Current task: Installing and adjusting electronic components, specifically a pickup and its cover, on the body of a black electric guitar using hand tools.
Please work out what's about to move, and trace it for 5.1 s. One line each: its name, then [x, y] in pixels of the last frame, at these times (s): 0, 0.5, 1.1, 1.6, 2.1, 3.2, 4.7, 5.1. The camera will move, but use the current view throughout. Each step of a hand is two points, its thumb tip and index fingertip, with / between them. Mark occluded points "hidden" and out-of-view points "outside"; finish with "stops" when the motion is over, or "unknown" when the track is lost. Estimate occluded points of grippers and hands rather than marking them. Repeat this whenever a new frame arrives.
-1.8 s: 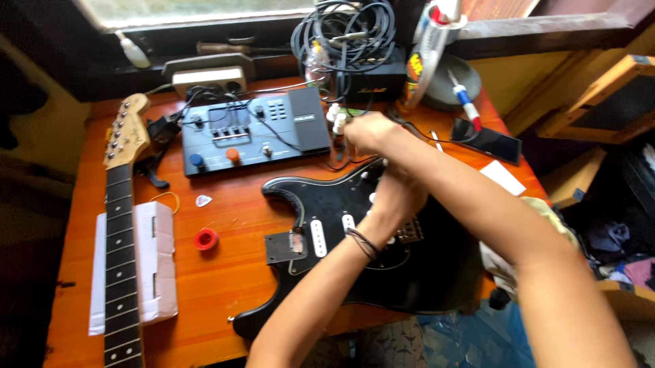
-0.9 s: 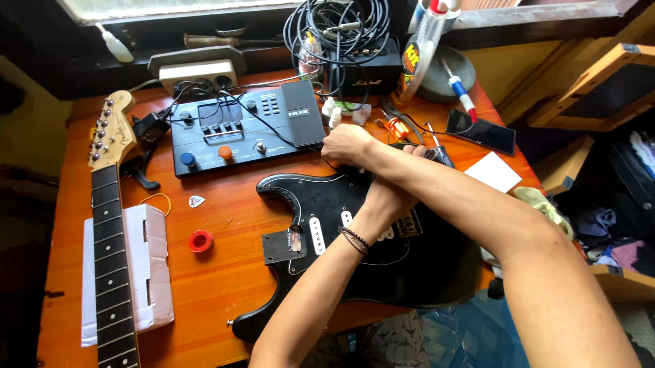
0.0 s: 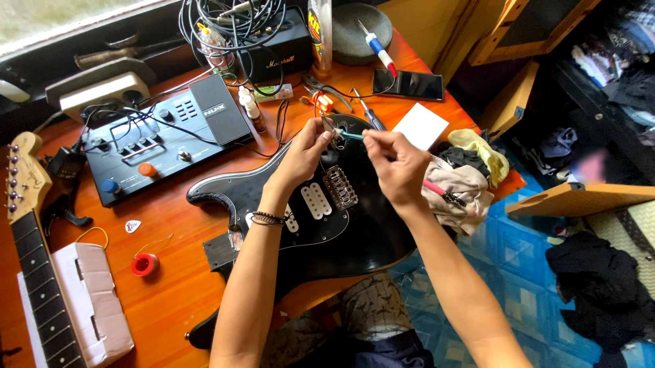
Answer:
small teal-handled brush: [355, 136] [360, 145] [361, 139] [360, 143] [371, 138] [367, 168] [352, 176] [352, 176]
left hand: [329, 136]/[332, 124] [329, 131]/[330, 125] [327, 132]/[329, 127] [327, 132]/[329, 127] [325, 131]/[330, 125] [323, 130]/[322, 116] [325, 127]/[327, 119] [331, 144]/[330, 116]
right hand: [366, 135]/[369, 130] [361, 150]/[366, 146] [369, 149]/[371, 146] [368, 152]/[368, 150] [386, 142]/[389, 137] [363, 138]/[361, 131] [341, 136]/[339, 140] [342, 137]/[339, 140]

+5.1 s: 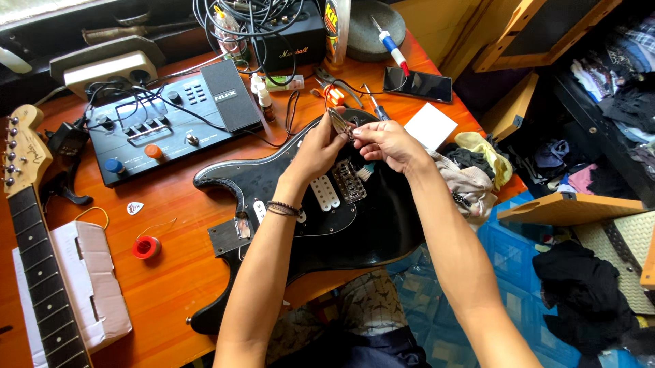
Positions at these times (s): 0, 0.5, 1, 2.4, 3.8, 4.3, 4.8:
grey metal pliers: [337, 83] [337, 83] [337, 83] [337, 83] [337, 83] [336, 78] [350, 74]
left hand: [345, 137]/[346, 109] [342, 127]/[349, 119] [340, 127]/[346, 129] [342, 122]/[342, 109] [340, 123]/[343, 117] stops
right hand: [355, 131]/[351, 134] [351, 129]/[349, 135] [350, 128]/[349, 133] [354, 127]/[348, 120] [354, 92]/[358, 92] [345, 82]/[344, 92] [355, 68]/[358, 80]

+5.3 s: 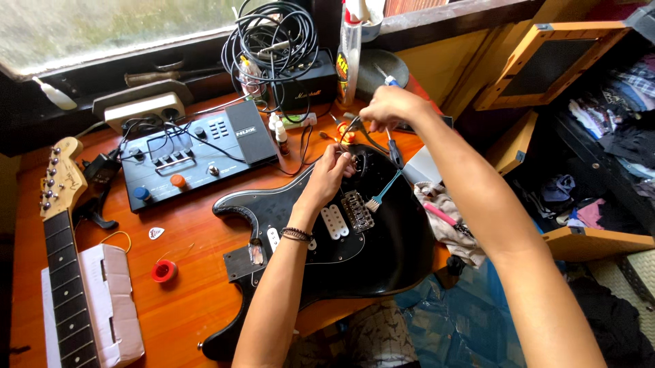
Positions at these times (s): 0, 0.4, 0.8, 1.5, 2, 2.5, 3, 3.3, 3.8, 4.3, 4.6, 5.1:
grey metal pliers: [361, 125] [358, 136] [358, 138] [374, 134] [392, 165] stops
right hand: [359, 119]/[372, 126] [355, 133]/[364, 140] [360, 139]/[360, 147] [376, 132]/[388, 138] [401, 159]/[399, 174] [400, 166]/[388, 177] [399, 169]/[385, 179] [399, 170]/[385, 179] [395, 166]/[386, 179] [396, 164]/[391, 176] stops

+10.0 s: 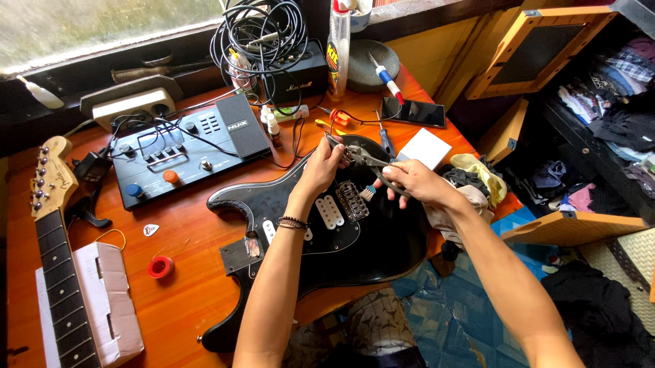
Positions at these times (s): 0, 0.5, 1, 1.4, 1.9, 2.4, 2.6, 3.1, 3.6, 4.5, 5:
grey metal pliers: [378, 166] [378, 166] [378, 167] [375, 166] [374, 165] [372, 167] [371, 166] [378, 167] [381, 166] [385, 165] [392, 151]
right hand: [380, 169]/[379, 184] [385, 171]/[380, 182] [385, 172]/[377, 181] [385, 170]/[375, 180] [383, 171]/[374, 180] [380, 170]/[368, 179] [380, 170]/[367, 178] [388, 169]/[374, 176] [389, 167]/[384, 183] [391, 170]/[396, 185] [398, 156]/[404, 173]

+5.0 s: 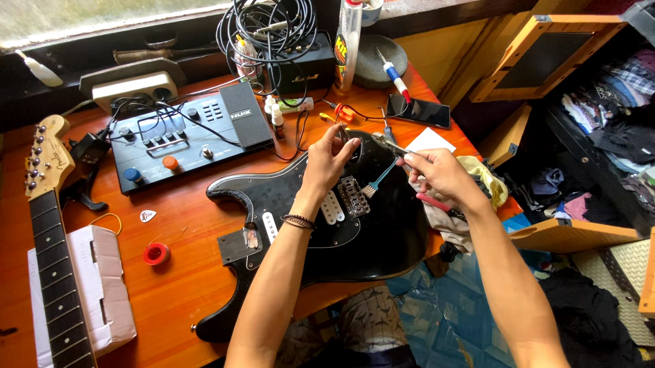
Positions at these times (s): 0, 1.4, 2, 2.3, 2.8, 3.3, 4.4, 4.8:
grey metal pliers: [398, 150] [427, 193] [422, 162] [413, 156] [419, 161] [423, 170] [422, 181] [426, 182]
chrome output jack plate: [343, 135] [358, 126] [353, 121] [353, 122] [356, 126] [363, 129] [362, 138] [362, 138]
left hand: [360, 143]/[349, 127] [374, 136]/[356, 140] [368, 130]/[355, 135] [368, 131]/[355, 133] [374, 135]/[357, 141] [372, 140]/[357, 142] [367, 149]/[351, 145] [372, 144]/[351, 145]
right hand: [404, 156]/[408, 172] [436, 200]/[441, 222] [430, 167]/[435, 192] [418, 162]/[424, 180] [424, 165]/[430, 186] [431, 177]/[435, 196] [431, 186]/[436, 207] [437, 188]/[441, 211]

